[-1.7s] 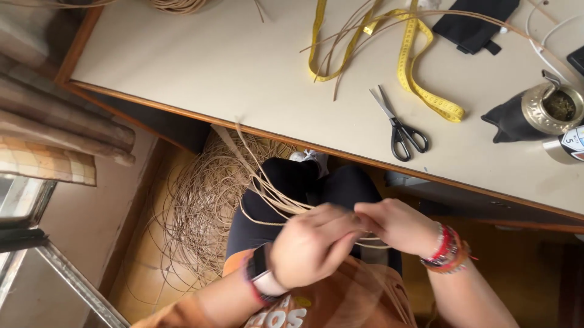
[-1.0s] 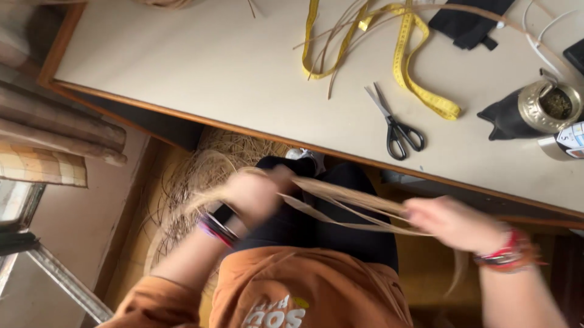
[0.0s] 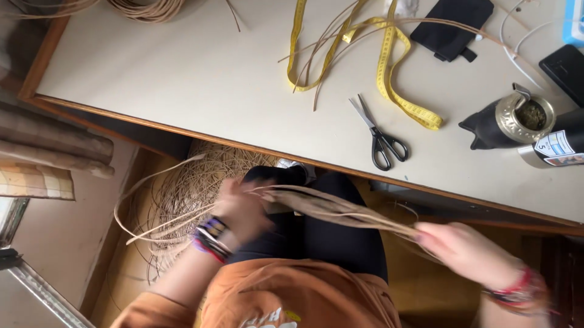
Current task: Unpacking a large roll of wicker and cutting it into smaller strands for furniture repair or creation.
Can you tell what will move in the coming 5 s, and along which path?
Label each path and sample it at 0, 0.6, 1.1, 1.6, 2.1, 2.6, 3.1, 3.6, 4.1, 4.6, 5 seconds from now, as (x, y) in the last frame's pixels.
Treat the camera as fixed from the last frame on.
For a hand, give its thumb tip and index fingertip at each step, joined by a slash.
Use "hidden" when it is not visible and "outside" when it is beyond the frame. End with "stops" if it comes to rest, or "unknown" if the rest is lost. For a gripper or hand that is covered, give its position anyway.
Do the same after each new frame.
bundle of tan wicker strands: (333, 208) (344, 205) (358, 215) (326, 203) (354, 226) (342, 215) (351, 216) (343, 236) (326, 214) (331, 227) (340, 236)
left hand: (278, 221)/(270, 195) (270, 204)/(258, 196) (334, 226)/(330, 225) (283, 197)/(282, 204) (325, 224)/(331, 222) (273, 215)/(268, 202) (336, 225)/(330, 225) (330, 237)/(327, 235) (271, 208)/(263, 205) (311, 233)/(318, 224) (285, 225)/(275, 224)
right hand: (419, 243)/(418, 235) (444, 238)/(449, 245) (398, 226)/(399, 208) (429, 218)/(422, 228) (365, 241)/(370, 215) (424, 258)/(430, 264) (420, 224)/(419, 214) (357, 231)/(352, 227) (425, 237)/(414, 235) (337, 241)/(339, 221) (406, 255)/(418, 259)

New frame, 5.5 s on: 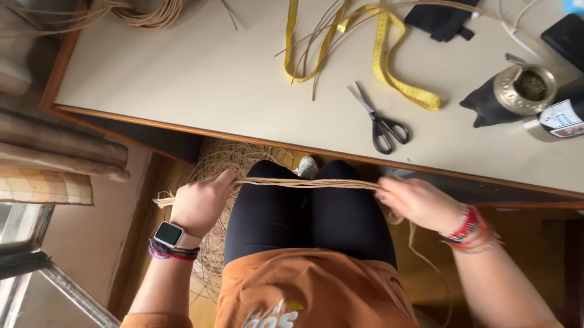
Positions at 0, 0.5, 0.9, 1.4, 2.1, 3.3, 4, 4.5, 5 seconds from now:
bundle of tan wicker strands: (308, 183) (327, 201) (353, 209) (352, 208) (330, 210) (356, 214) (341, 208) (338, 202) (339, 207)
left hand: (231, 186)/(233, 177) (320, 227)/(305, 175) (342, 213)/(337, 216) (330, 214)/(334, 210) (306, 207)/(312, 202) (335, 221)/(335, 223) (283, 208)/(290, 204) (305, 211)/(311, 208) (268, 203)/(272, 201)
right hand: (387, 198)/(383, 197) (389, 220)/(379, 211) (412, 200)/(408, 189) (373, 196)/(369, 201) (345, 220)/(345, 221) (364, 211)/(362, 212) (443, 227)/(440, 228) (377, 250)/(383, 185) (406, 236)/(416, 245)

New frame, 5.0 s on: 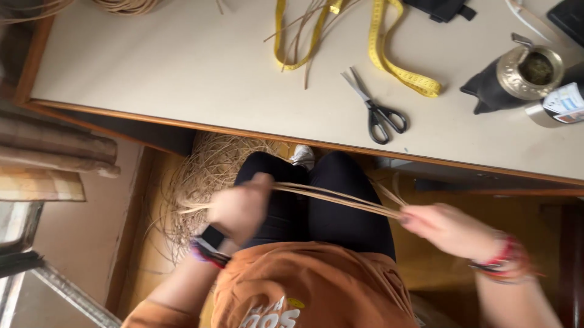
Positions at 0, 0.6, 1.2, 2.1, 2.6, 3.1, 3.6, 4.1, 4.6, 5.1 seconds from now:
bundle of tan wicker strands: (333, 196) (287, 216) (339, 205) (284, 228) (342, 199) (352, 197) (352, 207) (284, 208) (334, 196) (282, 206)
left hand: (260, 194)/(264, 191) (360, 233)/(359, 211) (302, 222)/(302, 175) (374, 233)/(365, 204) (297, 214)/(295, 182) (272, 189)/(259, 189) (338, 213)/(322, 215) (362, 243)/(363, 183) (280, 200)/(274, 199) (359, 252)/(360, 191)
right hand: (402, 224)/(412, 233) (372, 229)/(380, 234) (403, 224)/(405, 227) (377, 225)/(385, 232) (426, 221)/(438, 229) (456, 224)/(462, 223) (399, 220)/(410, 226) (374, 224)/(386, 230) (400, 211)/(385, 203) (375, 217)/(367, 216)

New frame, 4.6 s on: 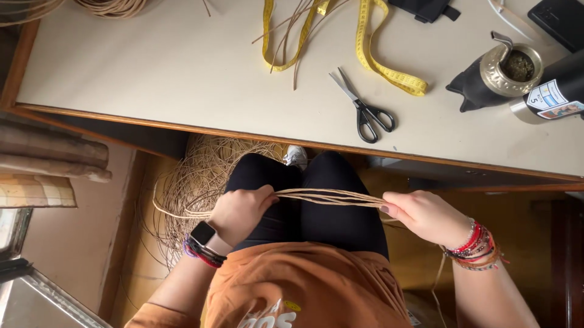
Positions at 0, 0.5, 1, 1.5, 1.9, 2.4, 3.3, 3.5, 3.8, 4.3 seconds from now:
bundle of tan wicker strands: (327, 196) (275, 207) (337, 193) (322, 195) (269, 217) (325, 213) (328, 177) (315, 178) (291, 171) (312, 190)
black-handled scissors: (364, 110) (364, 110) (364, 110) (364, 110) (364, 110) (364, 110) (364, 110) (365, 113) (370, 128) (336, 205)
single long wicker strand: hidden hidden hidden hidden hidden hidden (378, 204) (375, 209) (360, 206) (369, 195)
left hand: (272, 200)/(267, 200) (351, 250)/(351, 189) (301, 198)/(292, 201) (266, 191)/(261, 196) (352, 234)/(344, 186) (278, 203)/(273, 203) (328, 190)/(322, 189) (317, 184)/(315, 196) (294, 176)/(296, 192) (313, 198)/(309, 209)
right hand: (392, 209)/(378, 202) (367, 215)/(359, 215) (396, 199)/(395, 199) (389, 210)/(381, 207) (347, 213)/(345, 219) (386, 234)/(370, 225) (355, 157)/(348, 149) (376, 137)/(383, 110) (376, 152)/(381, 134) (331, 220)/(325, 218)

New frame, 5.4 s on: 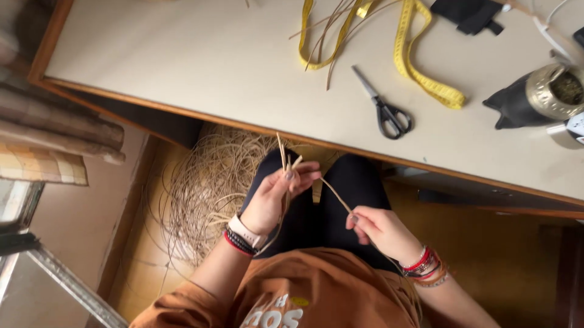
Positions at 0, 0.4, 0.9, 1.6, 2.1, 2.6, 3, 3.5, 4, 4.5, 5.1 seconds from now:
bundle of tan wicker strands: (288, 173) (292, 179) (314, 203) (330, 216) (329, 208) (330, 203) (336, 208) (232, 217) (348, 167) (355, 182) (343, 226)
single long wicker strand: (347, 210) (335, 203) (341, 255) (351, 274) (332, 252) (341, 254) (350, 262) (343, 266) (335, 272) stops
left hand: (290, 169)/(294, 192) (293, 186)/(299, 201) (313, 214)/(314, 230) (338, 221)/(332, 238) (334, 213)/(344, 224) (334, 211)/(341, 222) (338, 215)/(348, 222) (340, 234)/(334, 239) (256, 182)/(257, 181) (333, 244)/(328, 229) (330, 223)/(328, 222)
right hand: (355, 216)/(350, 224) (347, 212)/(346, 207) (343, 194)/(336, 165) (342, 211)/(334, 199) (342, 212)/(334, 199) (342, 207)/(337, 197) (345, 204)/(342, 196) (337, 236)/(320, 196) (455, 186)/(443, 209) (336, 221)/(336, 221) (340, 240)/(348, 254)

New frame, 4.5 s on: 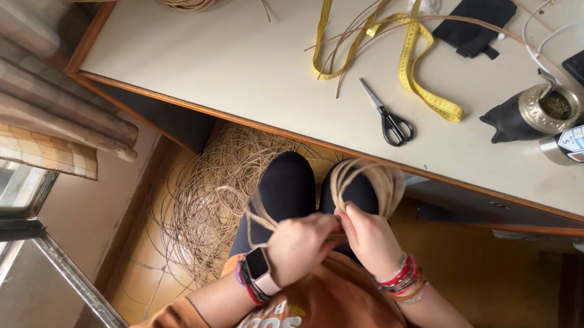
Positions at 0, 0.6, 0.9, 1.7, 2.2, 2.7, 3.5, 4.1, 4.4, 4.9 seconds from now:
bundle of tan wicker strands: (360, 182) (348, 225) (357, 212) (348, 191) (354, 211) (393, 194) (389, 195) (337, 227) (406, 181) (332, 229)
left hand: (337, 241)/(333, 227) (335, 221)/(333, 220) (293, 195)/(292, 185) (334, 249)/(324, 244) (323, 213)/(313, 167) (304, 187)/(303, 179) (269, 176)/(268, 171) (301, 218)/(296, 211) (269, 185)/(260, 183) (294, 200)/(287, 197)
right hand: (341, 219)/(340, 219) (344, 238)/(351, 252) (421, 210)/(415, 234) (333, 227)/(335, 216) (374, 217)/(373, 236) (476, 208)/(463, 231) (480, 216)/(477, 232) (361, 241)/(362, 256) (479, 190)/(462, 195) (369, 241)/(362, 254)

